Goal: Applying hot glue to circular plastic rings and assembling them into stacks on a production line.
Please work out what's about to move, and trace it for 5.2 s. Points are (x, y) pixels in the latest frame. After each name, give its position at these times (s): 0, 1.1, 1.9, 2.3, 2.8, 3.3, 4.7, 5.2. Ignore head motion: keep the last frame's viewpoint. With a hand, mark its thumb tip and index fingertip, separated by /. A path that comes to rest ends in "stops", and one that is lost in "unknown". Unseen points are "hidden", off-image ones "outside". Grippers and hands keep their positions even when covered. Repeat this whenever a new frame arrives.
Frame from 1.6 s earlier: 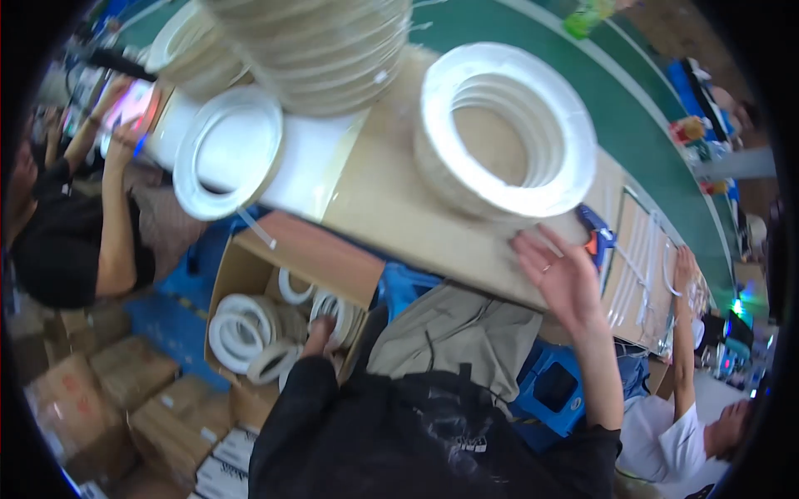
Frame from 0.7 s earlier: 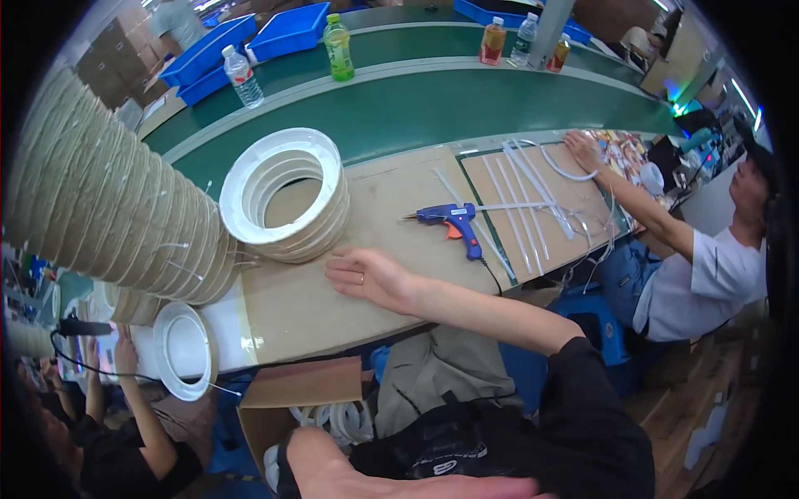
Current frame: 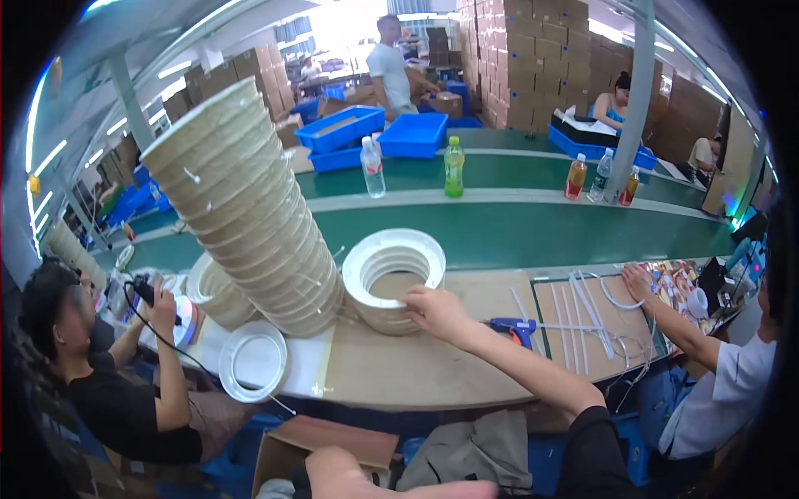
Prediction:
white plastic ring: (395, 267) (444, 377) (480, 365) (476, 364) (473, 368) (465, 368) (464, 370) (459, 366)
blue hot glue gun: (514, 328) (514, 328) (545, 321) (556, 319) (546, 332) (526, 327) (519, 328) (519, 328)
left hand: outside (409, 431)/(426, 412) (430, 401)/(441, 395) (437, 407)/(427, 373) (422, 368)/(422, 343) (414, 353)/(427, 330) (423, 355)/(442, 323) (411, 375)/(405, 339)
right hand: (407, 313)/(401, 302) (521, 374)/(523, 365) (549, 342)/(559, 344) (557, 343)/(557, 346) (555, 356)/(557, 353) (539, 352)/(542, 346) (549, 399)/(544, 394) (527, 417)/(520, 409)

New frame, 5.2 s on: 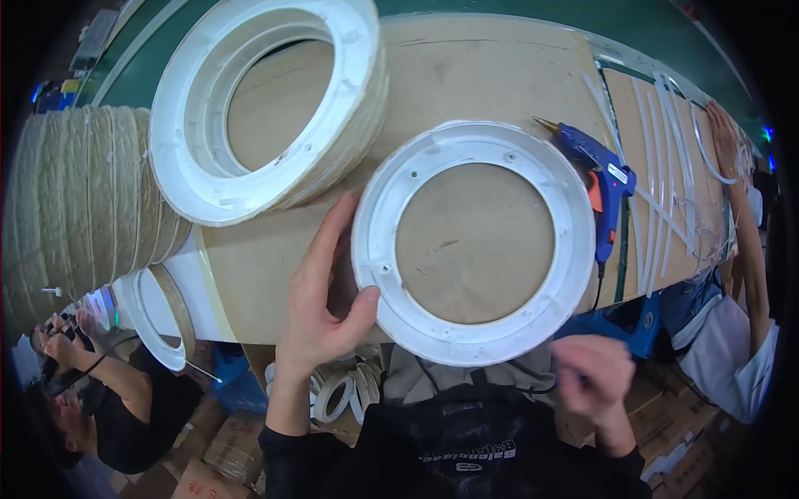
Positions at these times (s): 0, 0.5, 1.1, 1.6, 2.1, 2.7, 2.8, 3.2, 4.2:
white plastic ring: (473, 243) (452, 242) (446, 217) (444, 201) (486, 245) stops
white LED strip with wire: (703, 150) (703, 150) hidden hidden hidden hidden hidden hidden (542, 166)
left hand: (370, 277)/(342, 195) (339, 252)/(335, 197) (340, 230)/(348, 184) (327, 218)/(333, 186) (333, 311)/(333, 279) (540, 411)/(597, 408) (560, 426)/(618, 419) unknown
right hand: (579, 357)/(573, 346) (713, 221)/(718, 210) unknown

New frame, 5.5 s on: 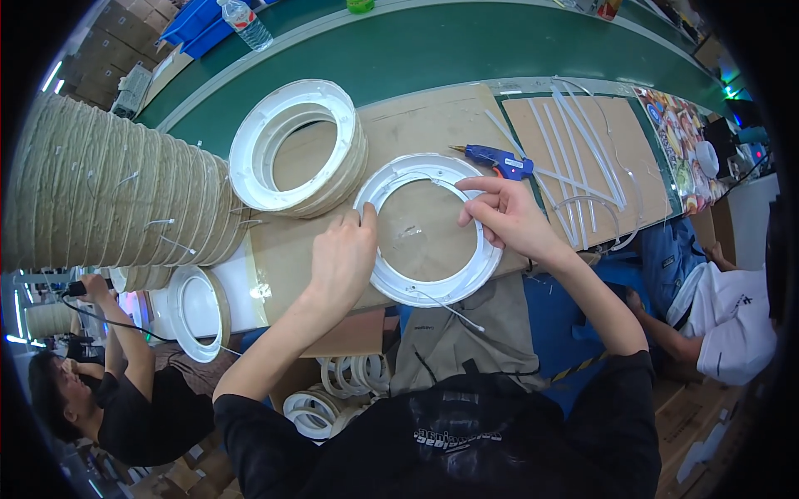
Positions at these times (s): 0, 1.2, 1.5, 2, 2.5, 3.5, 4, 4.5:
white LED strip with wire: (418, 177) (429, 172) (433, 173) (432, 173) (440, 170) (432, 175) (427, 169) (431, 169)
left hand: (365, 239)/(364, 217) (393, 283)/(389, 217) (396, 283)/(394, 217) (395, 283)/(393, 221) (396, 281)/(397, 213) (394, 284)/(400, 212) (380, 283)/(389, 212) (377, 282)/(389, 211)
right hand: (472, 206)/(456, 188) (478, 199)/(471, 182) (478, 192)/(470, 179) (487, 207)/(477, 193) (481, 240)/(478, 204) (480, 275)/(470, 233) (467, 269)/(443, 216) (462, 267)/(444, 217)

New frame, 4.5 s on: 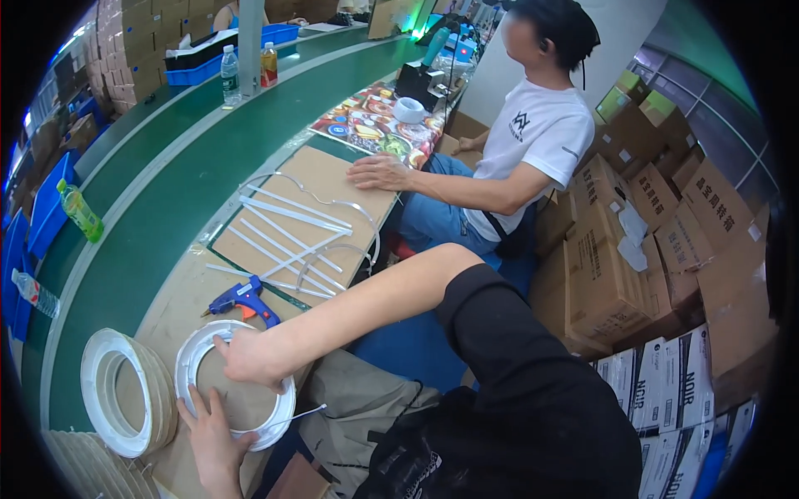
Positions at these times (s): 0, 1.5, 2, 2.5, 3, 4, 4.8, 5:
blue hot glue gun: (242, 297) (249, 272) (270, 271) (345, 292) (403, 312) (211, 338) stops
left hand: (251, 446)/(209, 394) (378, 466)/(369, 461) (438, 437)/(431, 437) (382, 448)/(378, 449) (346, 464)/(342, 463) (240, 432)/(214, 419) stops
right hand: (285, 386)/(244, 365) (262, 298)/(269, 286) (280, 298)/(271, 283) (343, 320)/(330, 302) (407, 333)/(392, 315) (220, 351)/(226, 350) stops

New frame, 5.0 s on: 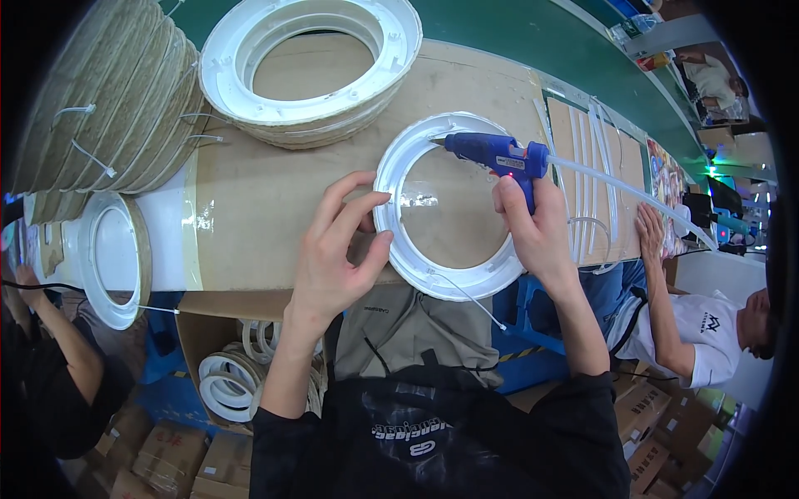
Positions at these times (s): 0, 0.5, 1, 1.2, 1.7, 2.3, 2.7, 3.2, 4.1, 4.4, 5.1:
blue hot glue gun: (498, 155) (503, 173) (469, 202) (466, 202) (473, 201) (476, 200) (511, 258) (505, 262) (508, 259) (509, 258) (558, 292)
right hand: (505, 176)/(497, 175) (512, 198)/(497, 200) (481, 226)/(465, 224) (478, 226)/(464, 224) (485, 224)/(471, 225) (489, 225)/(476, 232) (529, 273)/(508, 272) (517, 282)/(507, 292) (521, 278)/(514, 290) (520, 279)/(512, 288) (564, 311)/(553, 303)

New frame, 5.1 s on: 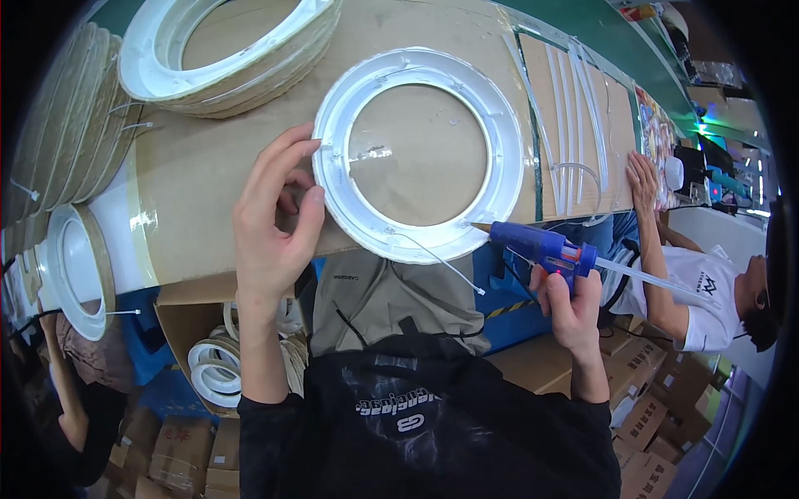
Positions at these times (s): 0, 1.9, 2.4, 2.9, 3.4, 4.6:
blue hot glue gun: (544, 248) (539, 250) (579, 191) (568, 182) stops
right hand: (552, 271)/(540, 261) (542, 278)/(544, 233) (588, 216)/(571, 216) (576, 203)/(558, 207) (574, 203)/(559, 211) (571, 208)/(566, 215)

